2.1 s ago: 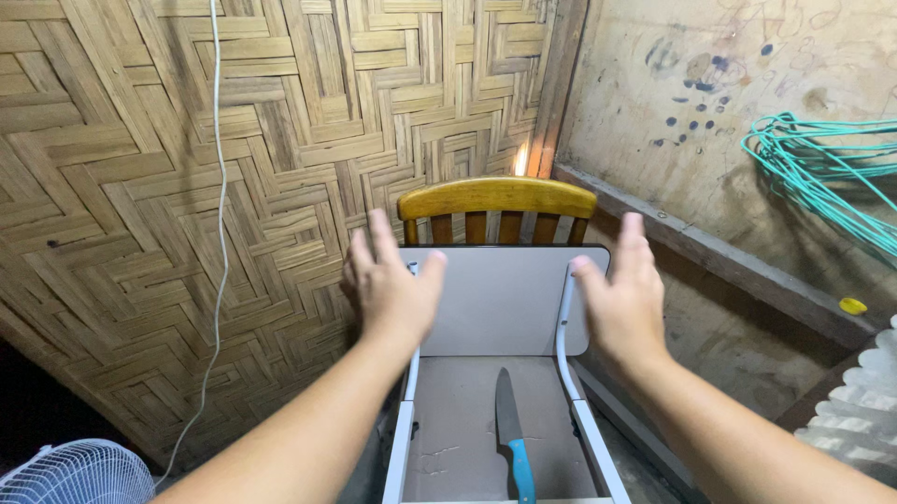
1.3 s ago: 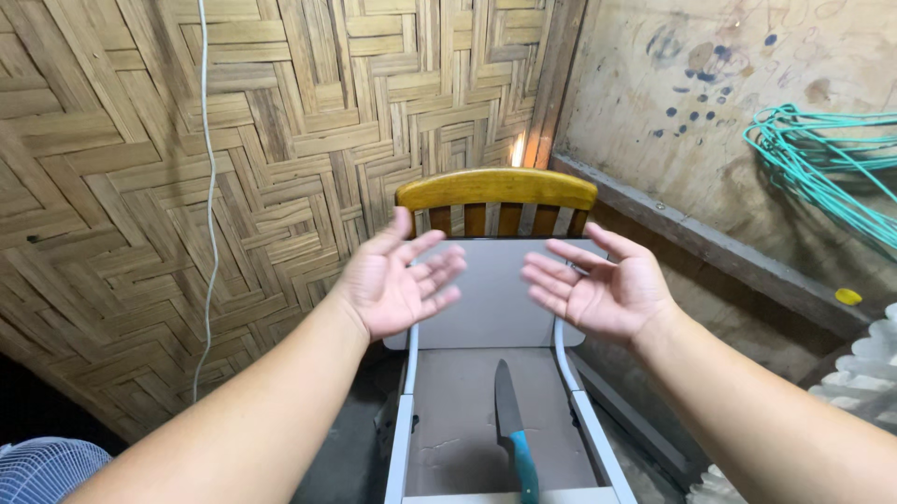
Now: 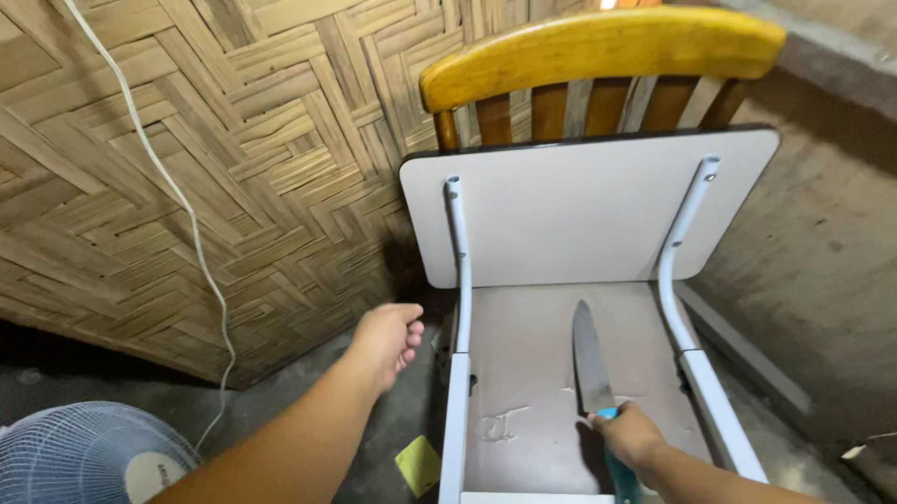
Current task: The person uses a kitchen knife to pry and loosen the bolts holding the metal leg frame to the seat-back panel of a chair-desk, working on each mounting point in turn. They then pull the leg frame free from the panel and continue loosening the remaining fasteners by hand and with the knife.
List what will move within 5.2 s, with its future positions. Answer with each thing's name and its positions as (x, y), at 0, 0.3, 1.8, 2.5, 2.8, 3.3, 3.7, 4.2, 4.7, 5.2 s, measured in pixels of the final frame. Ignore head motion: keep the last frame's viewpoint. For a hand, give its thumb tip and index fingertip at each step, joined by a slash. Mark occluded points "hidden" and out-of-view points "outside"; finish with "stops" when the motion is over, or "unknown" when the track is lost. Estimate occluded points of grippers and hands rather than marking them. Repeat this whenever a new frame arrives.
kitchen knife with blue handle: (601, 403) (599, 376) (496, 274) (477, 300) (478, 295) (483, 282) (489, 282) (486, 281) (516, 276) (504, 244)
left hand: (416, 309)/(418, 313) (414, 249)/(415, 252) (468, 177)/(429, 151) stops
right hand: (592, 416)/(613, 415) (603, 395)/(605, 379) (525, 319)/(514, 252) (475, 284)/(487, 244) (479, 283)/(470, 254) (493, 279)/(476, 260) (477, 255)/(497, 266) (480, 264)/(502, 267) (498, 238)/(504, 264) (531, 261)/(533, 263)

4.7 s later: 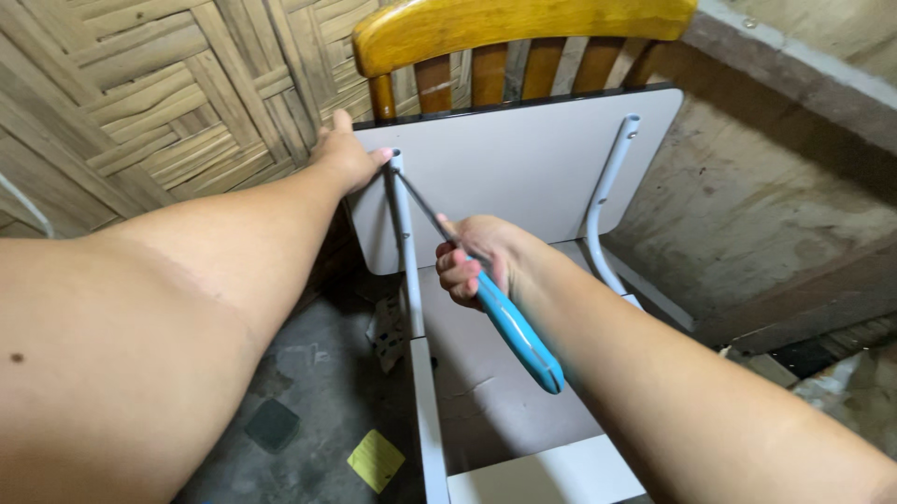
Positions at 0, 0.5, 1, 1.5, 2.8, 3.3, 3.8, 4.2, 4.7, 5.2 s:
kitchen knife with blue handle: (472, 260) (452, 226) (468, 289) (454, 255) (459, 256) (451, 279) (471, 277) (453, 234) (455, 285) (435, 256)
right hand: (440, 220)/(452, 248) (477, 242)/(476, 244) (477, 304)/(471, 269) (491, 303)/(470, 262) (449, 267)/(471, 278) (454, 267)/(450, 275) (468, 264)/(472, 268) (481, 272)/(472, 268) (463, 238)/(453, 266) (412, 230)/(417, 245)

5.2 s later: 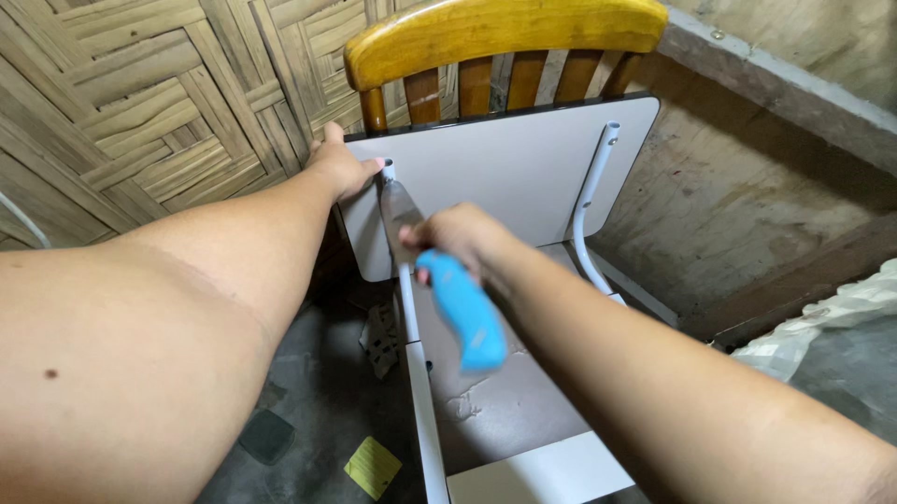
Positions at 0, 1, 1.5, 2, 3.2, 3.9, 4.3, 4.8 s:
kitchen knife with blue handle: (428, 256) (460, 300) (448, 295) (429, 280) (425, 279) (410, 221) (433, 208) (446, 249)
right hand: (404, 232)/(410, 246) (448, 295)/(435, 306) (440, 302)/(445, 301) (444, 300)/(430, 229) (436, 294)/(426, 227) (437, 268)/(430, 226) (471, 248)/(449, 207) (446, 244)/(434, 255)

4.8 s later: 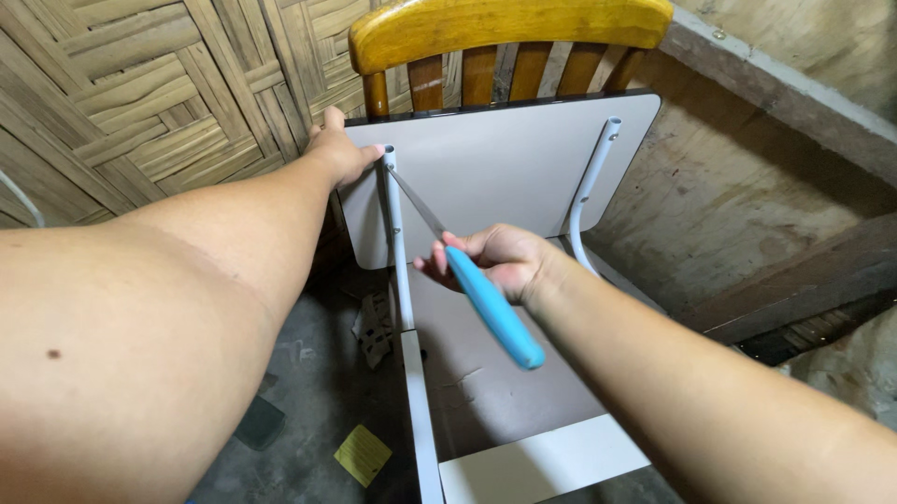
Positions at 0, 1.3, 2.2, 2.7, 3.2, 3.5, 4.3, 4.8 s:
kitchen knife with blue handle: (447, 242) (438, 247) (434, 229) (434, 280) (430, 276) (436, 272) (450, 237) (457, 248)
right hand: (447, 237)/(434, 248) (455, 263)/(449, 239) (459, 252)/(459, 245) (426, 245)/(427, 254) (428, 264)/(417, 292) (438, 276)/(436, 283) (457, 257)/(472, 290) (463, 231)/(454, 253)

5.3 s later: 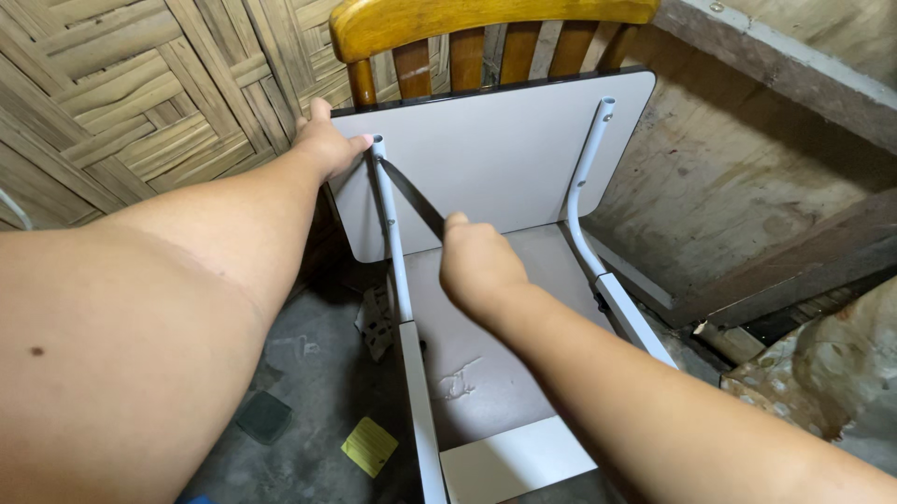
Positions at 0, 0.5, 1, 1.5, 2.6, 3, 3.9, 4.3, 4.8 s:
kitchen knife with blue handle: (439, 228) (444, 259) (419, 252) (423, 269) (441, 255) (422, 264) (427, 270) (433, 260) (426, 246)
left hand: (370, 144)/(326, 109) (372, 145)/(327, 109) (372, 145)/(328, 110) (373, 145)/(330, 110) (363, 138)/(319, 107) (389, 184)/(403, 190) (342, 190)/(356, 202) (385, 157)/(376, 180) (388, 176)/(388, 174)
right hand: (465, 250)/(459, 240) (449, 224)/(425, 255) (435, 275)/(439, 273) (429, 218)/(393, 259) (429, 243)/(436, 237) (409, 243)/(424, 233) (422, 287)/(439, 282) (441, 256)/(435, 275) (462, 239)/(417, 257)

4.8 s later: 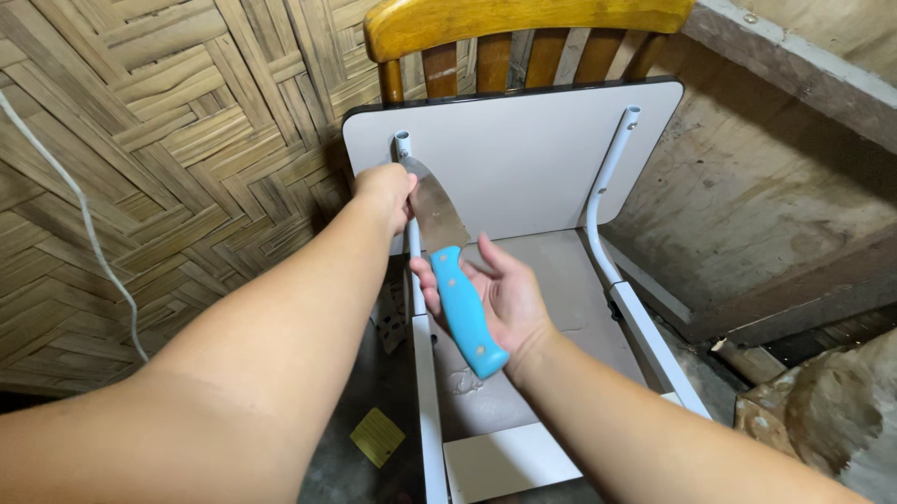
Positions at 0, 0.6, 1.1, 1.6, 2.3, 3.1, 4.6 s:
kitchen knife with blue handle: (446, 249) (434, 277) (437, 280) (436, 265) (438, 267) (428, 276) (500, 317)
left hand: (410, 178)/(410, 176) (376, 169)/(387, 189) (410, 204)/(406, 207) (412, 193)/(420, 200) (418, 194)/(410, 194) (395, 161)/(390, 178) (403, 161)/(395, 179)
right hand: (484, 244)/(437, 261) (423, 284)/(441, 283) (435, 290)/(460, 273) (435, 273)/(431, 291) (413, 276)/(442, 270) (415, 287)/(427, 303) (498, 321)/(511, 319)

